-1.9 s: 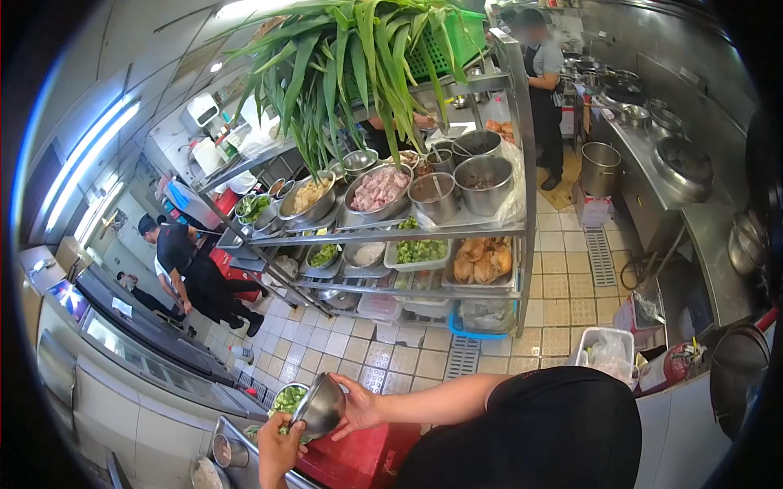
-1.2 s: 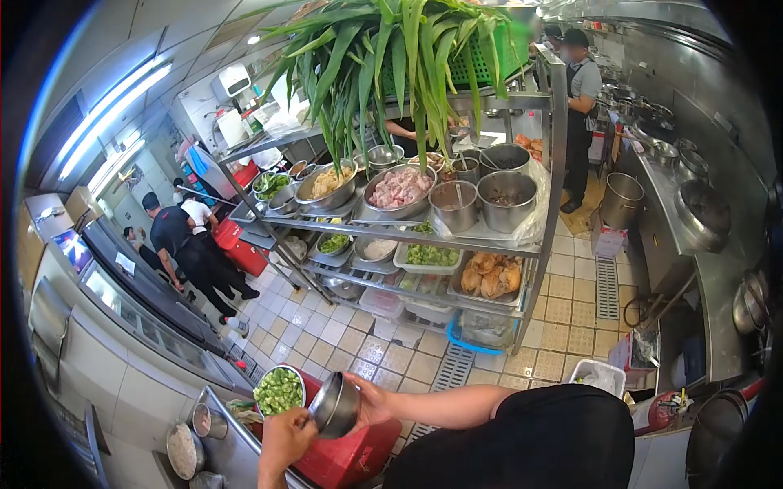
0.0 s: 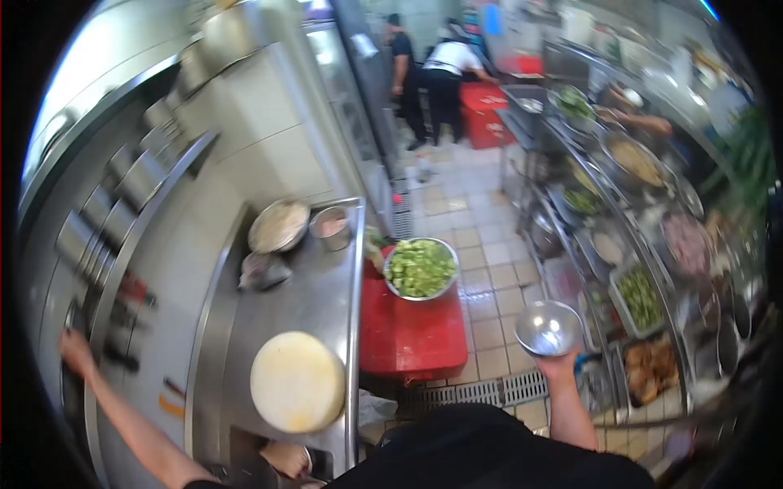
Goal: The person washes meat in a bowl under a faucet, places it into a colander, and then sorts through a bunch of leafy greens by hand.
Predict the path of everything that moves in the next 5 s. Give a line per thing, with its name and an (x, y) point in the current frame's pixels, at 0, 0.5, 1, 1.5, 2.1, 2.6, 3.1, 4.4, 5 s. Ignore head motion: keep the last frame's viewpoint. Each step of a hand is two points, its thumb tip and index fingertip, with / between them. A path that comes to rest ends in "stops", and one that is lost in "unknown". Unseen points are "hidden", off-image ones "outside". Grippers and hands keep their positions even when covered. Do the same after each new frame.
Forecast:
small steel bowl: (548, 329) (522, 266) (505, 198) (471, 164) (532, 119) (583, 131) (588, 136) (578, 125) (578, 125)
deep steel colander: hidden (583, 129) (583, 129) (584, 126) (584, 102) (591, 104) (594, 101) (597, 105) (590, 105)
sliced eggplant pieces: hidden (584, 130) (584, 130) (583, 128) (586, 106) (591, 112) (588, 135) (580, 127) (580, 127)
left hand: (70, 327)/(64, 326) (320, 294)/(310, 279) (486, 201)/(489, 202) (458, 156)/(458, 160) (521, 113)/(517, 116) (580, 130)/(575, 134) (577, 134)/(573, 138) (596, 108)/(601, 100) (604, 121)/(608, 112)
right hand: (578, 327)/(556, 314) (551, 263)/(530, 253) (529, 184)/(518, 184) (592, 141)/(593, 149) (598, 125)/(597, 125) (603, 125)/(603, 126) (605, 123)/(604, 123) (612, 122)/(610, 124) (605, 118)/(604, 124)

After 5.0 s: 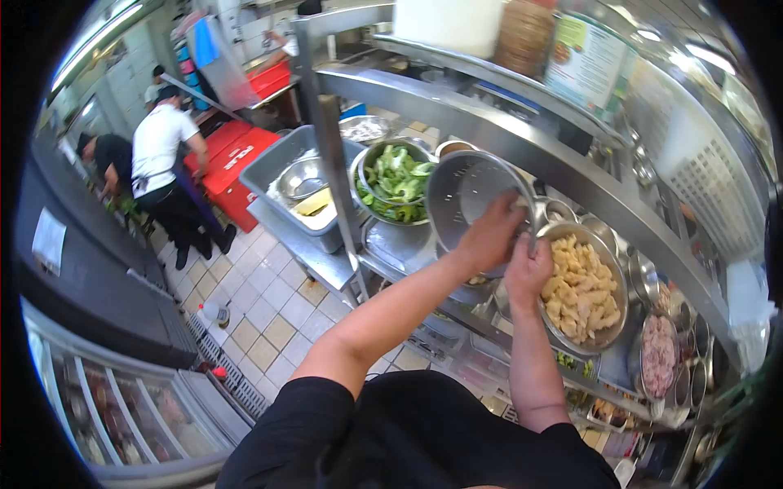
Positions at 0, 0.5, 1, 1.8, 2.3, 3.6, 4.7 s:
deep steel colander: (478, 208) (503, 222) (543, 218) (259, 404) outside outside outside
left hand: (519, 237)/(525, 209) (488, 246)/(494, 229) (462, 265)/(467, 240) (278, 428)/(279, 425) outside outside unknown
right hand: (527, 236)/(527, 251) (556, 242)/(554, 260) (590, 252)/(592, 253) (284, 358)/(282, 354) outside unknown

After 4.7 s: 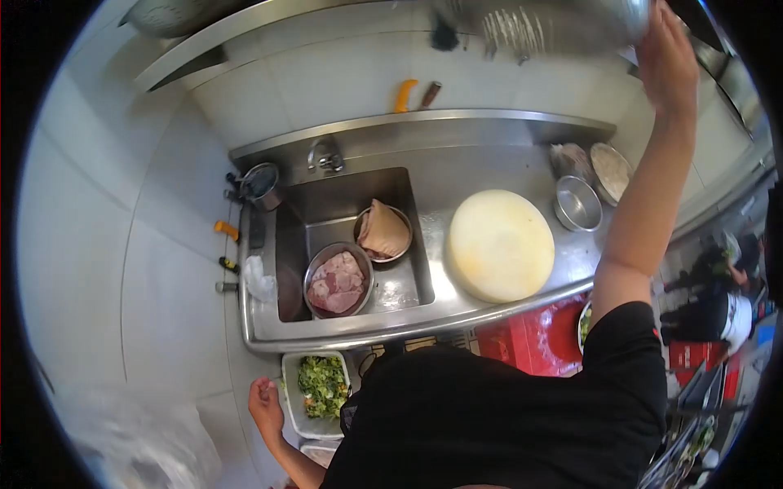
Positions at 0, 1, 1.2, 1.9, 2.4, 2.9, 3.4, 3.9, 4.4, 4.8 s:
shallow perforated steel bowl: (593, 22) (487, 166) stops
cleaver with wooden handle: (429, 95) (429, 95) (430, 96) (460, 70) (537, 171) (499, 217) (512, 209) (536, 211) stops
clear plastic bag of greens: hidden (713, 270) (713, 270) (713, 270) (713, 270) (713, 270) (713, 270) (713, 270) (616, 247) (632, 235)
left hand: (273, 385)/(269, 380) (414, 96)/(428, 102) (424, 92)/(433, 91) (454, 65)/(458, 63) (533, 189)/(532, 196) (486, 262)/(473, 263) (496, 247)/(487, 229) (574, 261)/(581, 233) (593, 259)/(604, 239) (580, 235)/(582, 238)
right hand: (643, 11)/(627, 7) (535, 327)/(536, 325) (547, 403)/(547, 403) (598, 347)/(598, 346) (566, 388)/(563, 390) (588, 292)/(588, 290) (603, 296)/(605, 295) (589, 288)/(593, 280) (613, 280)/(618, 278) (603, 264)/(605, 252)

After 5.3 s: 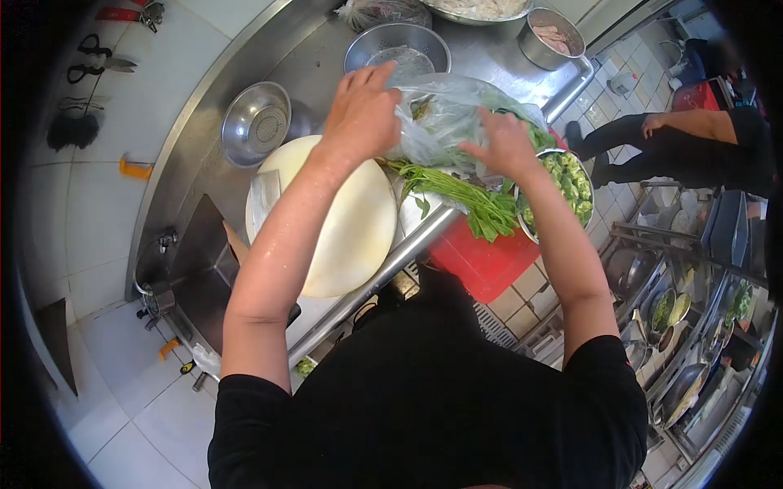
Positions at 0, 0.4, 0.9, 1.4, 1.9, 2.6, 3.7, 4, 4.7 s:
clear plastic bag of greens: (450, 120) (459, 126) (447, 138) (456, 136) (455, 139) (436, 143) (423, 152) (427, 150) (435, 148)
bunch of leafy greens with roots: hidden (482, 134) (482, 134) (474, 116) (472, 116) (447, 118) (401, 115) (421, 103) (555, 20)
left hand: (389, 110)/(397, 99) (438, 160)/(443, 151) (431, 174)/(426, 170) (449, 122)/(443, 123) (436, 117)/(434, 121) (406, 117)/(406, 120) (379, 109)/(385, 115) (397, 102)/(402, 106) (425, 92)/(431, 62)
right hand: (477, 140)/(485, 114) (463, 189)/(456, 180) (468, 93)/(453, 75) (474, 121)/(468, 109) (469, 132)/(462, 119) (438, 130)/(436, 123) (440, 136)/(424, 118) (474, 110)/(459, 88) outside

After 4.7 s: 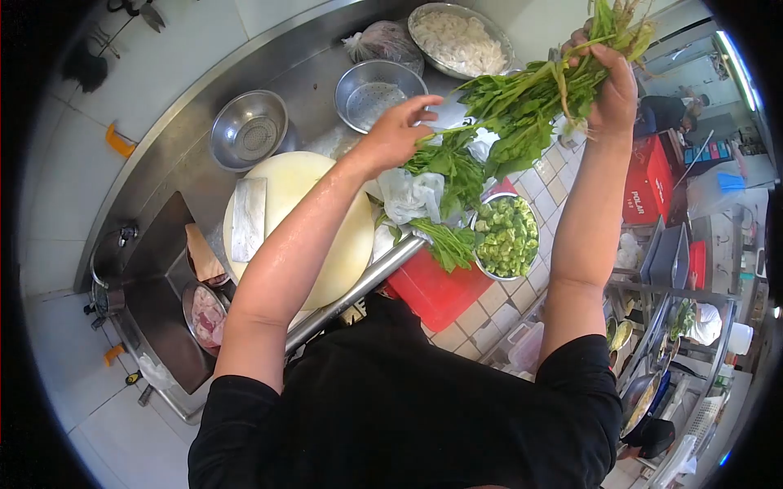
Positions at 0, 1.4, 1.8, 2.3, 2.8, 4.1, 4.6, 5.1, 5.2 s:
clear plastic bag of greens: (428, 177) (409, 182) stops
bunch of leafy greens with roots: (551, 95) (470, 168) (455, 183) (432, 193) (295, 253) (154, 415) (157, 371) (168, 352) (167, 357)
single leafy stalk with root: hidden (448, 154) (338, 137) (345, 196) (146, 327) (139, 379) (148, 380) (183, 473) (201, 476)
left hand: (433, 130)/(439, 106) (435, 142)/(471, 124) (340, 43)/(361, 58) (392, 163)/(394, 146) (121, 294)/(127, 285) (140, 376)/(143, 364) (126, 359)/(134, 356) (174, 461)/(179, 461) (195, 466)/(198, 468)
right hand: (598, 50)/(586, 33) (484, 86)/(471, 86) (460, 113)/(450, 98) (488, 136)/(459, 90) (336, 172)/(295, 129) (130, 390)/(127, 388) (119, 336)/(107, 322) (129, 319)/(118, 304) (127, 323)/(117, 310)

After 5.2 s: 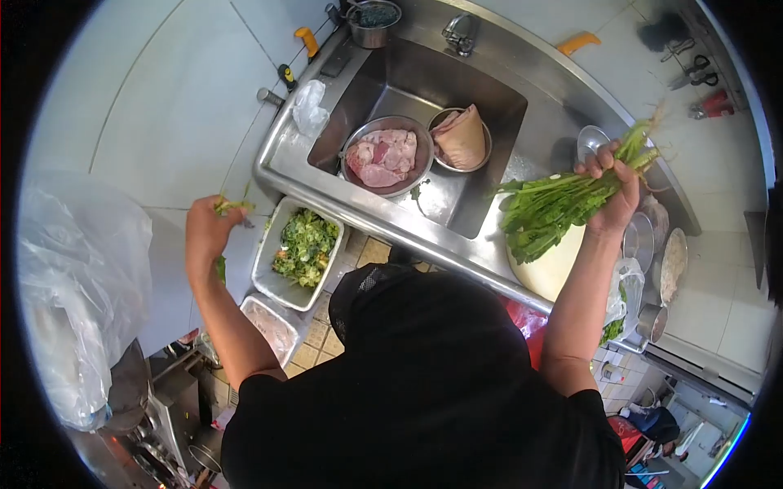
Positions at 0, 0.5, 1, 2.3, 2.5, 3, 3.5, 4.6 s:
bunch of leafy greens with roots: (570, 198) (456, 167) (447, 189) (347, 284) (325, 283) (271, 306) (237, 318) (232, 302)
single leafy stalk with root: (225, 220) (278, 199) (415, 166) hidden hidden hidden hidden hidden
left hand: (242, 208)/(237, 211) (280, 157)/(303, 163) (432, 178)/(425, 167) (300, 233)/(321, 203) (297, 250)/(296, 216) (273, 304)/(252, 245) (211, 302)/(223, 264) (197, 264)/(203, 244)
right hand: (621, 167)/(614, 145) (443, 138)/(441, 124) (432, 158)/(431, 141) (341, 235)/(325, 208) (323, 238)/(307, 213) (258, 261)/(249, 241) (208, 282)/(205, 264) (191, 245)/(203, 222)

